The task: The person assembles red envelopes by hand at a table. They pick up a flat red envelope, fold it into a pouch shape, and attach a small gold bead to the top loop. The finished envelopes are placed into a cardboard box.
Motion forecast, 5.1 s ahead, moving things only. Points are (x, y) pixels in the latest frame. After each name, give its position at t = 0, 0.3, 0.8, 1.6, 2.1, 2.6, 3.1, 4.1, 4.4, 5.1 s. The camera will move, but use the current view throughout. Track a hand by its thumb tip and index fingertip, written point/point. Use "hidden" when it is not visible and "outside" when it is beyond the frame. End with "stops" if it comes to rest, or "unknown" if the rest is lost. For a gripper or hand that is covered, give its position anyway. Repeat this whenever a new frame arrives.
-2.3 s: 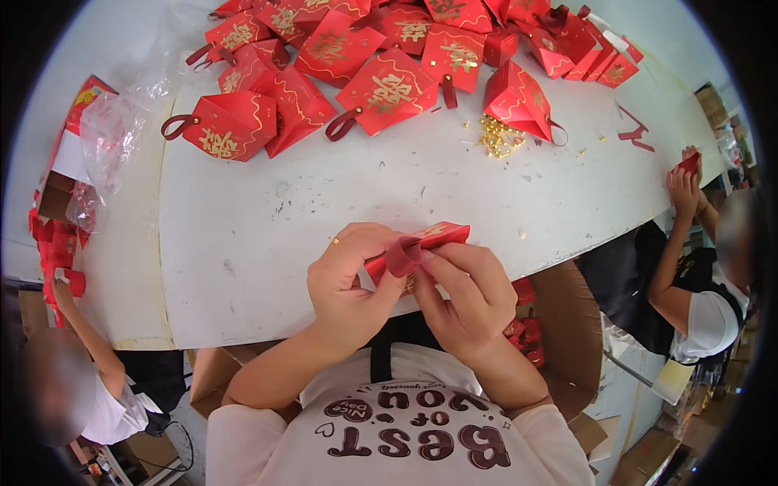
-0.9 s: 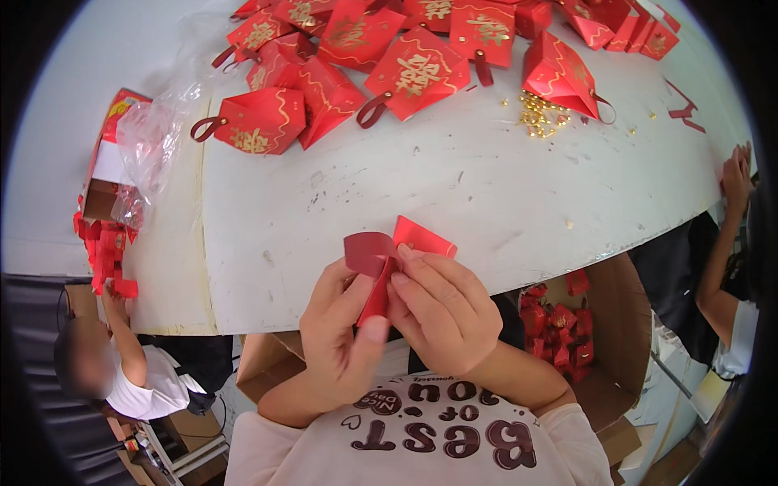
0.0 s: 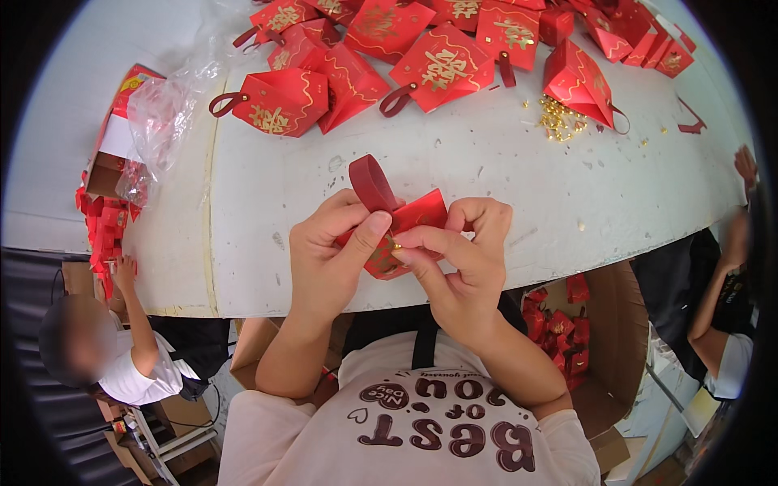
red paper pouch with gold print: (399, 233) (398, 236) (396, 237) (406, 229) (407, 230) (422, 231) (433, 254) (437, 251) (438, 254) (420, 209)
dark red strap: (372, 185) (373, 187) (384, 195) (384, 187) (392, 187) (405, 213) (429, 221) (483, 240) (481, 244) (481, 204)
small gold split pin: (395, 244) (398, 237) (411, 231) (410, 232) (408, 238) (423, 253) (437, 267) hidden hidden (478, 272)
left hand: (382, 217)/(391, 215) (378, 217)/(394, 214) (372, 226)/(381, 208) (383, 227)/(385, 209) (391, 238)/(389, 213) (409, 260)/(401, 238) (431, 270)/(416, 250) (455, 292)/(432, 268) (457, 294)/(434, 270) (411, 247)/(378, 230)
right hand: (401, 250)/(404, 238) (398, 245)/(407, 230) (405, 244)/(416, 228) (406, 245)/(416, 231) (411, 245)/(416, 232) (425, 259)/(434, 238) (438, 273)/(449, 247) (469, 283)/(476, 283) (467, 288)/(486, 286) (471, 280)/(483, 269)

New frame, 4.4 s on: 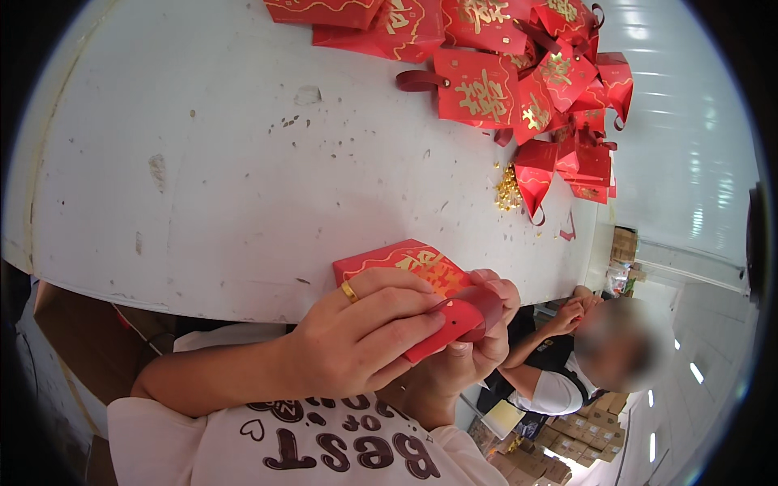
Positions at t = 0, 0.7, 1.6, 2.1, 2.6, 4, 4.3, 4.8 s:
red paper pouch with gold print: (407, 286) (447, 251) (417, 265) (417, 265) (421, 280) (404, 304) stops
dark red strap: (477, 304) (490, 268) (310, 443) (275, 441) (365, 324) (324, 358) (370, 309) (367, 311)
left hand: (431, 338)/(434, 319) (422, 289)/(425, 272) (343, 396)/(363, 388) (329, 398)/(354, 404) (370, 308)/(427, 259) (361, 339)/(371, 297) (357, 338)/(363, 291) (346, 339)/(364, 298)
right hand: (448, 338)/(451, 333) (460, 334)/(465, 324) (372, 406)/(387, 410) (347, 401)/(356, 398) (409, 328)/(424, 322) (375, 354)/(404, 346) (380, 353)/(411, 344) (375, 357)/(411, 347)

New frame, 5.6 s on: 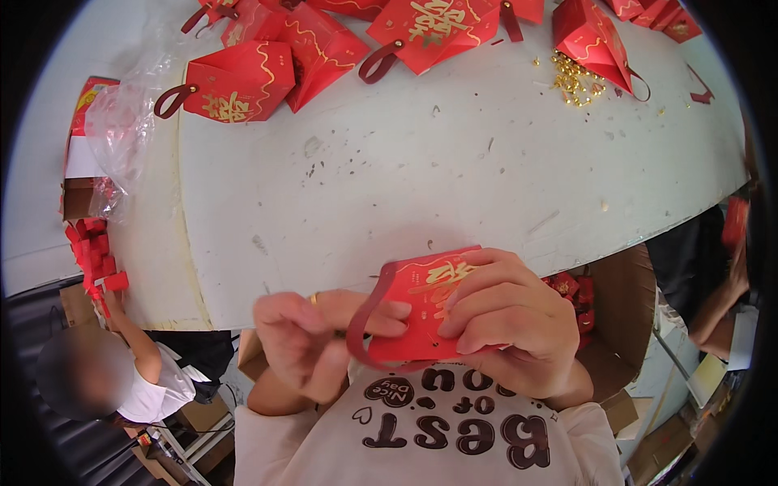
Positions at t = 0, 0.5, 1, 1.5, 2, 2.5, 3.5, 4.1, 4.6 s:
red paper pouch with gold print: (428, 306) (422, 300) (432, 293) (408, 297) (391, 306) (426, 289) hidden hidden hidden
dark red strap: (359, 328) (351, 303) (346, 351) (349, 369) (370, 364) (403, 289) hidden hidden hidden
red paper pouch with gold print: (241, 81) (241, 81) (241, 81) (241, 81) (241, 81) (241, 81) (241, 81) (267, 73) (337, 221)
dark red strap: (173, 100) (173, 100) (173, 100) (173, 100) (173, 100) (173, 100) (173, 100) (196, 88) (283, 225)
small gold split pin: (192, 89) (192, 89) (192, 89) (192, 89) hidden hidden hidden (224, 75) (256, 108)
left hand: (386, 345)/(354, 277) (387, 276)/(400, 269) (400, 330)/(414, 314) (399, 346)/(398, 324) (398, 334)/(383, 329) (425, 304)/(393, 270) (577, 377)/(577, 372) (222, 98)/(208, 86) (298, 231)/(286, 219)
right hand: (447, 350)/(464, 342) (442, 342)/(458, 334) (439, 337)/(458, 330) (419, 339)/(427, 325) (411, 339)/(403, 316) (437, 297)/(428, 274) (547, 322)/(547, 304) (589, 279)/(596, 267) (321, 220)/(302, 209)

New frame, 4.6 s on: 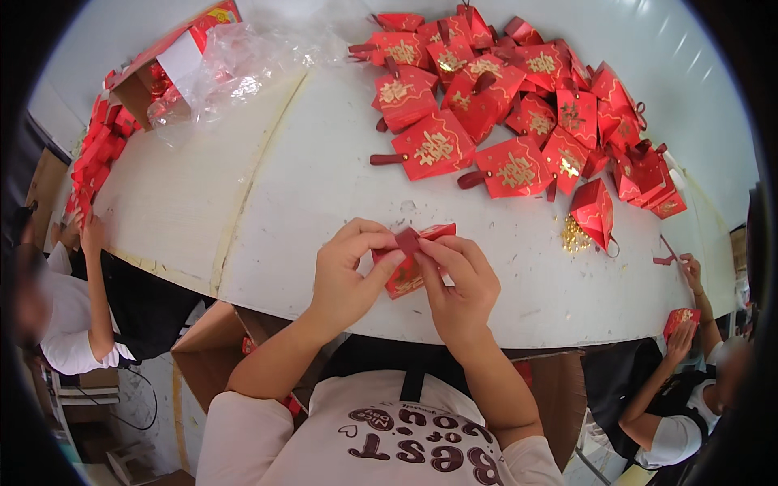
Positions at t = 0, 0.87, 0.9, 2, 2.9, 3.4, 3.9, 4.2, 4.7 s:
red paper pouch with gold print: (411, 261) (440, 276) (440, 276) (463, 311) (463, 308) (476, 306) (463, 268) (453, 269) (433, 291)
dark red strap: (408, 241) (444, 286) (448, 288) (500, 257) (496, 256) (491, 269) (487, 281) (446, 272) (422, 271)
small gold split pin: (392, 156) (448, 273) (449, 273) hidden hidden hidden hidden hidden hidden
left hand: (399, 252)/(396, 240) (425, 279)/(444, 263) (428, 281)/(446, 266) (470, 282)/(474, 276) (467, 287)/(473, 277) (464, 300)/(469, 284) (455, 309)/(462, 288) (441, 290)/(442, 262) (415, 282)/(422, 263)
right hand: (423, 252)/(427, 238) (453, 287)/(463, 271) (454, 292)/(464, 271) (491, 313)/(497, 284) (488, 300)/(493, 277) (505, 293)/(488, 276) (498, 277)/(493, 278) (472, 278)/(472, 268) (492, 296)/(494, 275)

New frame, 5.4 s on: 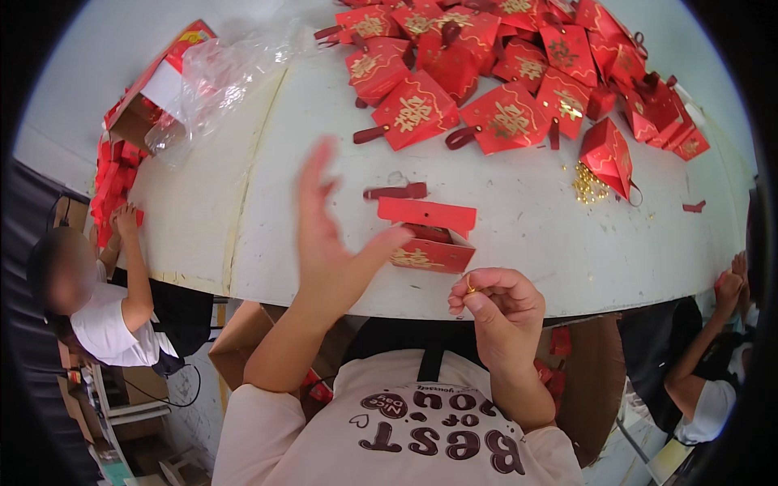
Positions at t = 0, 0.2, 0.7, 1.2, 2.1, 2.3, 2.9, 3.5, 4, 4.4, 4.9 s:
red paper pouch with gold print: (428, 237) (428, 237) (428, 237) (428, 237) (430, 231) (426, 236) (416, 232) (409, 265) (428, 235) (430, 233) (437, 230)
dark red strap: (396, 191) (396, 191) (396, 191) (396, 191) (396, 191) (396, 191) (396, 191) (418, 193) (410, 163) (429, 173) (435, 170)
small gold split pin: (470, 287) (443, 319) (423, 327) (477, 317) (465, 185) (460, 210) (444, 313) (453, 247) (458, 182) (444, 180) (476, 200)
left hand: (391, 228)/(329, 153) (410, 326)/(406, 282) (412, 329)/(412, 320) (410, 321)/(374, 263) (418, 240)/(420, 199) (413, 234)/(420, 212) (406, 249)/(404, 213) (400, 276)/(400, 259) (418, 233)/(419, 222) (420, 220)/(423, 210) (430, 222)/(427, 213)
right hand: (469, 299)/(468, 281) (445, 323)/(442, 305) (426, 333)/(425, 320) (477, 306)/(486, 296) (471, 195)/(462, 186) (469, 219)/(464, 207) (435, 310)/(442, 308) (448, 198)/(447, 191) (454, 184)/(454, 174) (441, 190)/(446, 178) (453, 213)/(463, 205)

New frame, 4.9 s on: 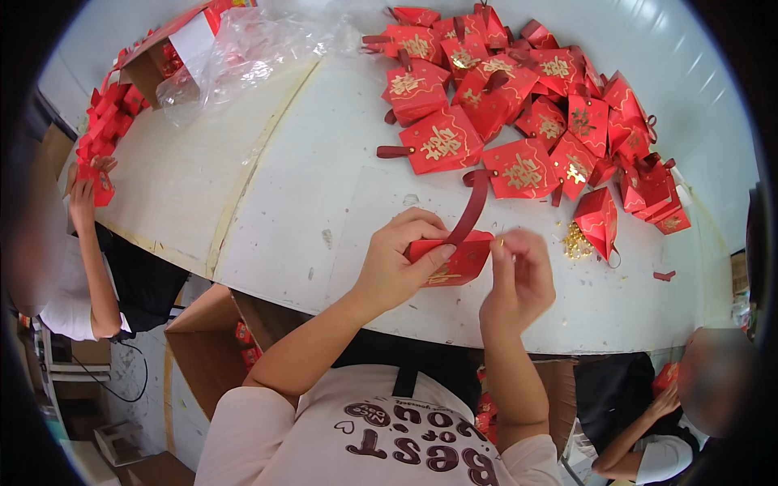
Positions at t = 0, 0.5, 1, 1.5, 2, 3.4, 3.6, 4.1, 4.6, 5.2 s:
red paper pouch with gold print: (452, 259) (446, 249) (463, 252) (471, 245) (481, 252) (476, 252) (482, 250) (473, 252) (458, 266) (456, 277)
dark red strap: (473, 207) (456, 208) (469, 211) (476, 203) (490, 203) (480, 235) (487, 245) (492, 316) (533, 266) (506, 326)
small gold split pin: (500, 242) (443, 258) (506, 367) (516, 346) hidden (465, 283) (469, 290) hidden hidden hidden
left hand: (447, 251)/(446, 242) (437, 236)/(442, 233) (447, 245)/(444, 235) (463, 243)/(461, 230) (461, 242)/(463, 228) (461, 264)/(459, 259) (465, 280)/(467, 276) (452, 349)/(467, 336) (435, 272)/(414, 210) (442, 283)/(463, 261)
right hand: (475, 248)/(488, 244) (442, 264)/(455, 255) (524, 323)/(561, 314) (497, 338)/(524, 346) (471, 286)/(479, 277) (460, 290)/(477, 281) (466, 295)/(484, 288) (471, 339)/(481, 328) (489, 300)/(492, 285) (463, 306)/(473, 296)

